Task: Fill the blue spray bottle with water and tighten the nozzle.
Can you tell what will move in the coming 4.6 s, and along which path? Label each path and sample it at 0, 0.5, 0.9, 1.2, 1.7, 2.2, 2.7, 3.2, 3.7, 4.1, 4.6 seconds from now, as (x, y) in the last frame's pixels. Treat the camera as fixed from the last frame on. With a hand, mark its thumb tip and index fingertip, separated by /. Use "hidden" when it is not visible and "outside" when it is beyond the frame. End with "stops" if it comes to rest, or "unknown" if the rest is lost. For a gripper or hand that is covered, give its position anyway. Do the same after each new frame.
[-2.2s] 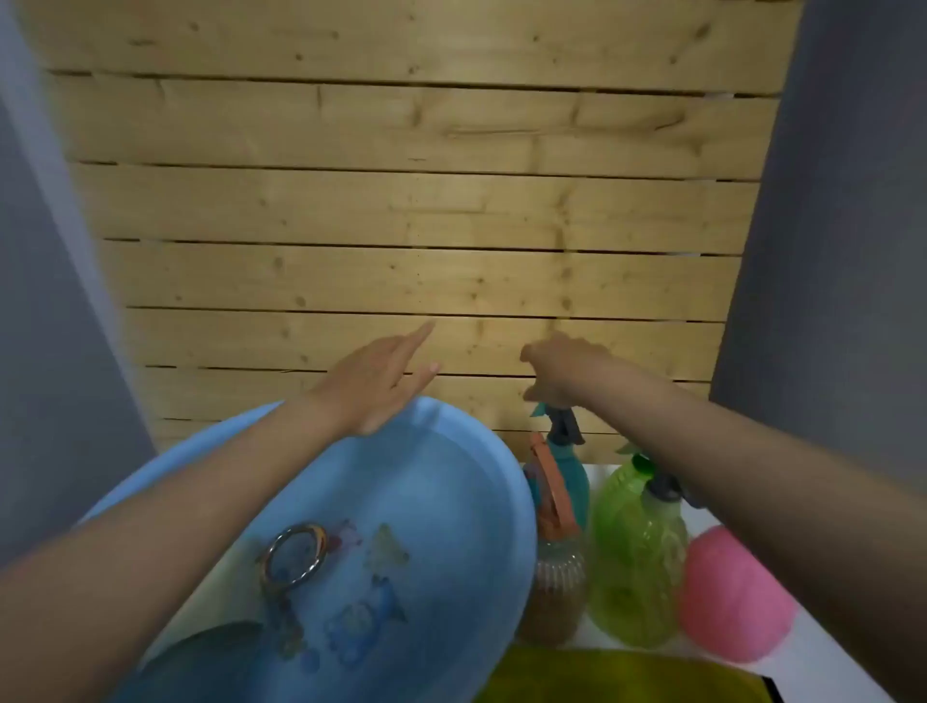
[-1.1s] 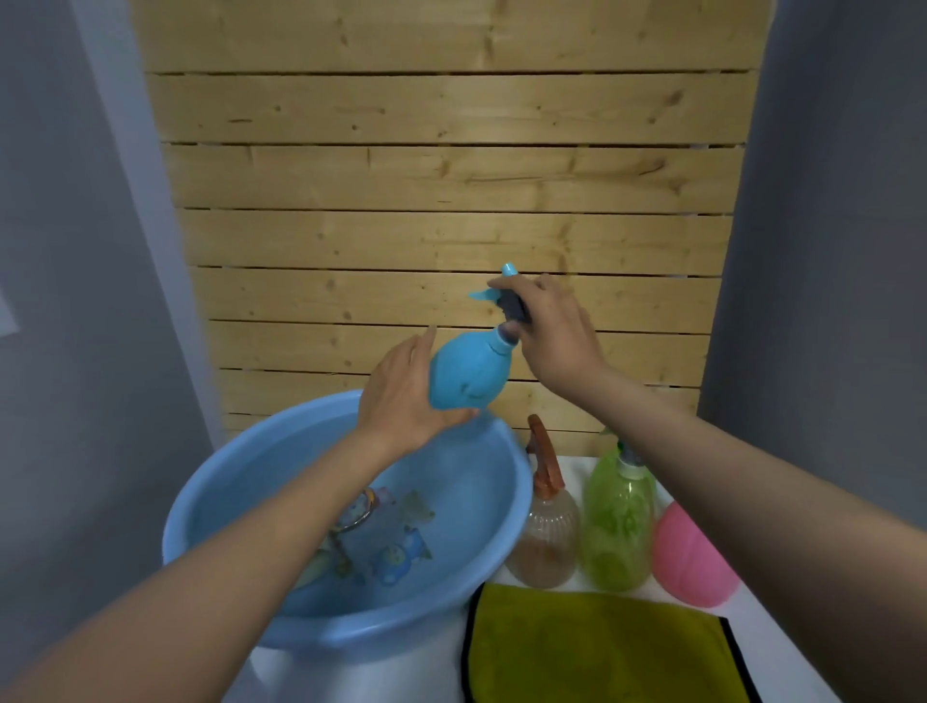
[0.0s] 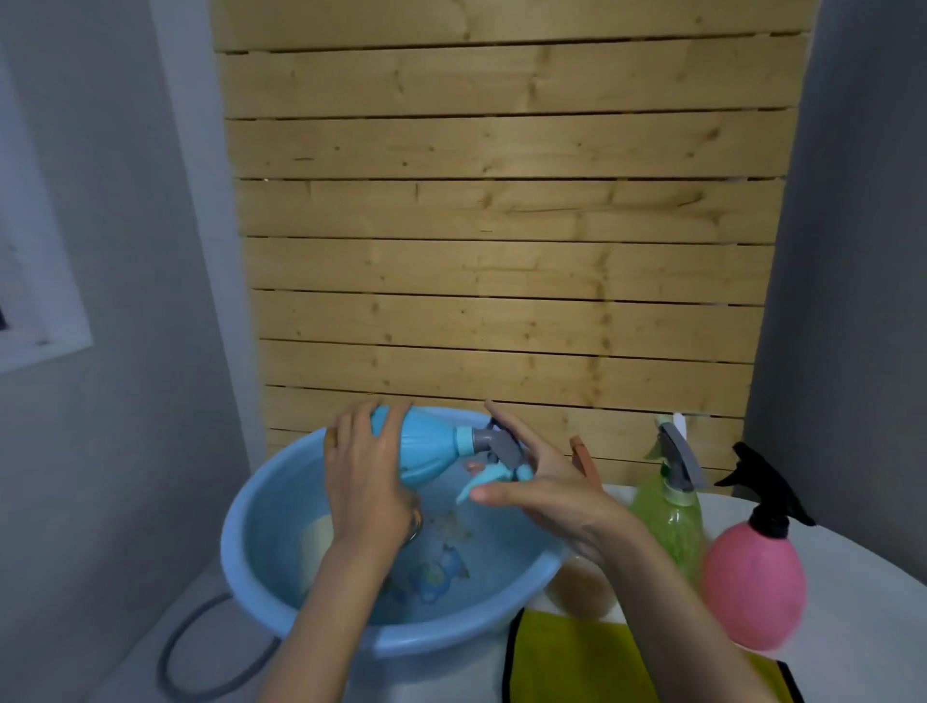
blue spray bottle body: (417, 444) (407, 450) (426, 460) (443, 462) (469, 445) (483, 448) (539, 465) (499, 453) (399, 453) (380, 457) (363, 460)
grey and blue spray nozzle with tube: (498, 449) (495, 456) (504, 453) (548, 466) (660, 488) (712, 597) (686, 649) (692, 656) stops
cream mug with copper ring handle: (322, 545) (322, 545) (322, 545) (322, 545) (322, 545) (322, 545) (322, 545) (322, 545) (369, 579) (370, 582) (389, 545)
left hand: (409, 512)/(403, 410) (410, 511)/(404, 413) (433, 507)/(426, 410) (430, 517)/(446, 420) (450, 500)/(470, 401) (465, 504)/(483, 404) (517, 516)/(541, 417) (487, 503)/(492, 407) (415, 498)/(390, 419) (393, 503)/(369, 424) (374, 507)/(353, 426)
right hand: (464, 487)/(481, 399) (483, 475)/(475, 455) (512, 458)/(490, 433) (562, 466)/(541, 440) (657, 495)/(655, 449) (712, 579)/(710, 590) (676, 630)/(679, 635) (586, 500)/(588, 480) (417, 513)/(424, 502) (385, 535)/(396, 525) (423, 466)/(405, 466)

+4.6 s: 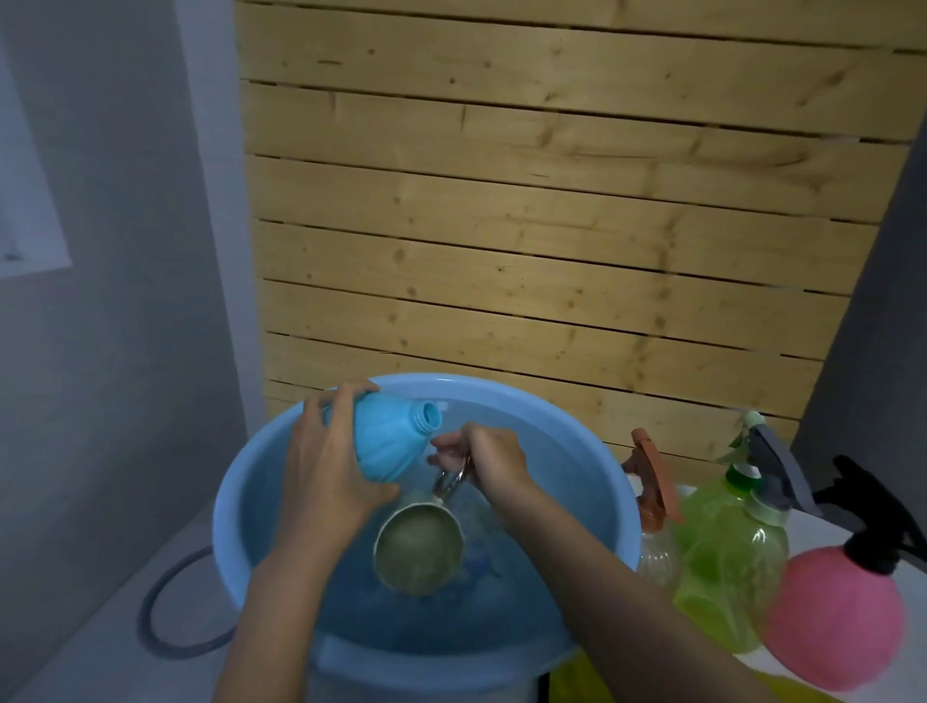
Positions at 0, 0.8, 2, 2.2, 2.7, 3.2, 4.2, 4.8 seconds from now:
blue spray bottle body: (387, 435) (386, 445) (370, 440) (370, 440) (367, 457) (374, 461) stops
cream mug with copper ring handle: (419, 545) (432, 486) (442, 441) (449, 424) (452, 422) (456, 423) (447, 426) (445, 424)
left hand: (397, 492)/(379, 393) (401, 494)/(383, 400) (400, 484)/(356, 404) (396, 485)/(354, 397) (379, 499)/(355, 403) (384, 507)/(362, 413) (383, 509)/(361, 419) (384, 513)/(362, 422)
right hand: (453, 446)/(434, 445) (433, 463)/(465, 458) (492, 406)/(523, 430) (506, 397)/(534, 423) (500, 385)/(522, 419) (497, 385)/(526, 418) (485, 384)/(519, 420) (478, 383)/(515, 421)

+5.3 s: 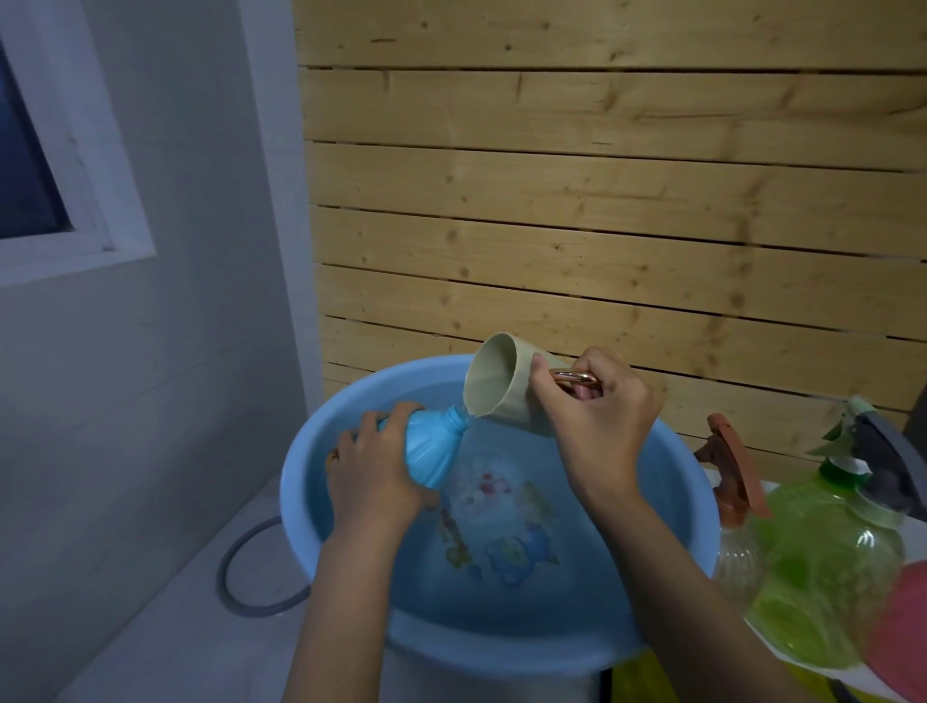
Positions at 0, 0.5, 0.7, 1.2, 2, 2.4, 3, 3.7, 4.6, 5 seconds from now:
cream mug with copper ring handle: (513, 383) (515, 375) (513, 371) (514, 367) (501, 364) (515, 378) (502, 439) (516, 424) (508, 393) (509, 391)
left hand: (439, 494)/(419, 402) (439, 494)/(421, 404) (438, 496)/(420, 405) (440, 498)/(422, 410) (444, 502)/(424, 410) (453, 492)/(421, 410) (472, 473)/(413, 394) (476, 462)/(415, 400) (472, 486)/(431, 417) (470, 495)/(432, 420)
right hand: (541, 359)/(577, 400) (536, 360)/(571, 402) (530, 358)/(564, 403) (524, 359)/(557, 404) (503, 368)/(529, 409) (502, 381)/(533, 413) (520, 428)/(546, 437) (555, 383)/(582, 404) (550, 355)/(591, 391) (548, 351)/(585, 385)

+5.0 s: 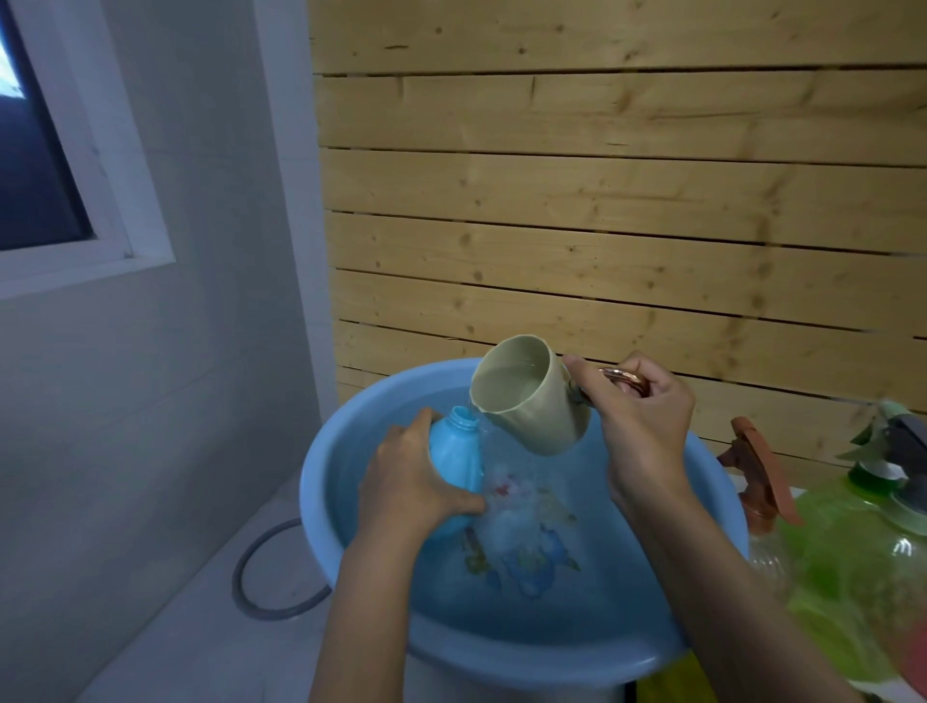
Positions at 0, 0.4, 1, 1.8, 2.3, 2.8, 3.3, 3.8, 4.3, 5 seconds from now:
left hand: (489, 499)/(450, 424) (485, 504)/(449, 425) (485, 509)/(451, 427) (483, 512)/(450, 432) (485, 517)/(452, 434) stops
right hand: (568, 354)/(606, 389) (563, 354)/(602, 389) (564, 352)/(609, 398) (558, 354)/(602, 396) (557, 356)/(608, 399) (553, 360)/(600, 403) (549, 362)/(595, 404) (544, 366)/(594, 408) (539, 368)/(592, 409) (536, 372)/(588, 416)

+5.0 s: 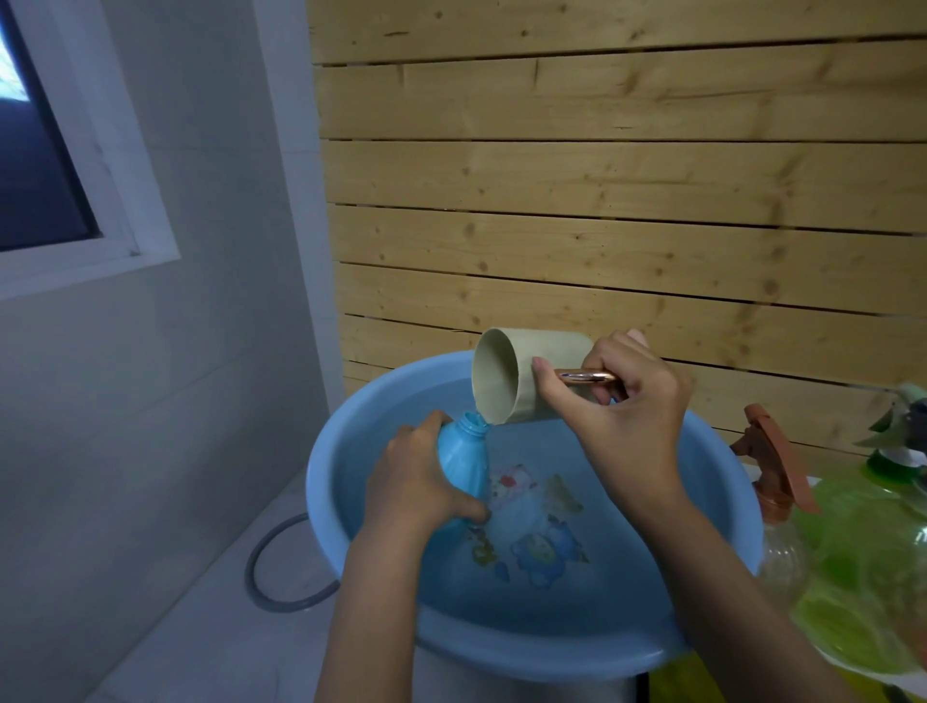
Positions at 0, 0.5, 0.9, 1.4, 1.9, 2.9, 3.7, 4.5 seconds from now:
cream mug with copper ring handle: (526, 374) (523, 372) (523, 368) (516, 365) (530, 387) (538, 488) (529, 444) (541, 417)
right hand: (542, 360)/(597, 404) (532, 363)/(586, 405) (530, 367)/(581, 412) (518, 374)/(562, 415) (520, 391)/(560, 419) (525, 455)/(561, 462) (568, 399)/(602, 408) (584, 370)/(624, 397)

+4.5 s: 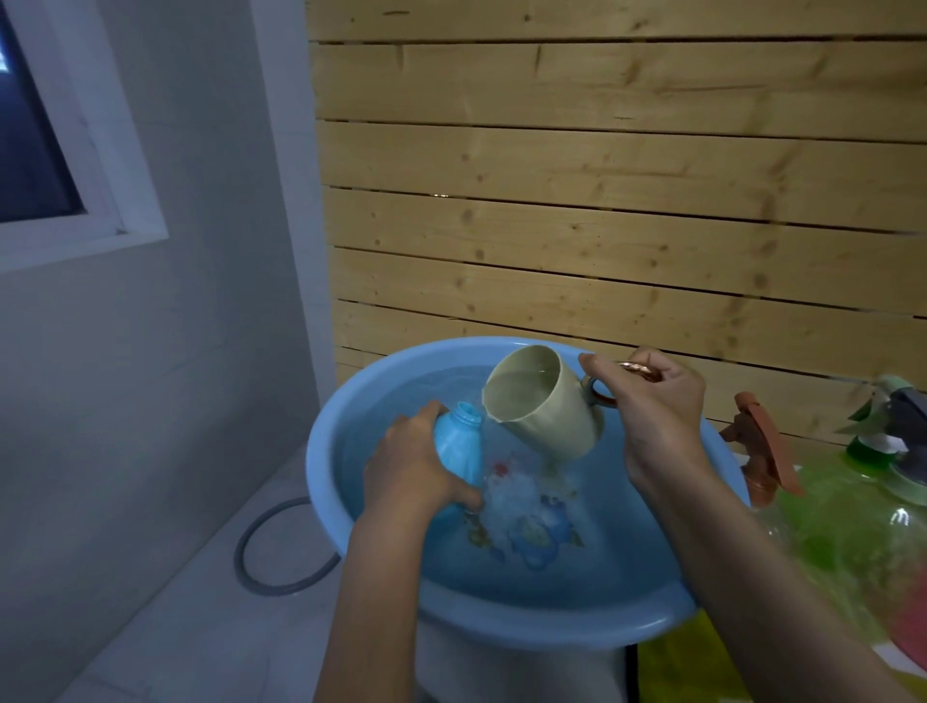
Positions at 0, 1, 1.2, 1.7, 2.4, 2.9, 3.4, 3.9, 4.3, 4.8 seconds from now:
blue spray bottle body: (458, 452) (460, 459) (459, 461) (461, 463) (461, 463) (459, 460) (455, 427) (450, 417) stops
cream mug with copper ring handle: (540, 401) (538, 394) (537, 394) (535, 392) (538, 388) (545, 390) (553, 441) (511, 474) (517, 487) (529, 474)
left hand: (484, 501)/(453, 419) (482, 509)/(459, 427) (482, 509)/(459, 425) (486, 513)/(465, 430) (488, 514)/(466, 432) (485, 508)/(462, 424) (495, 459)/(452, 381) (496, 444)/(444, 367) (490, 442)/(438, 371) (492, 441)/(435, 370)
right hand: (582, 356)/(622, 382) (570, 345)/(618, 379) (568, 347)/(618, 382) (564, 349)/(607, 385) (567, 345)/(609, 381) (583, 340)/(632, 379) (572, 388)/(602, 408) (511, 467)/(546, 467) (477, 454)/(508, 461) (608, 449)/(613, 461)

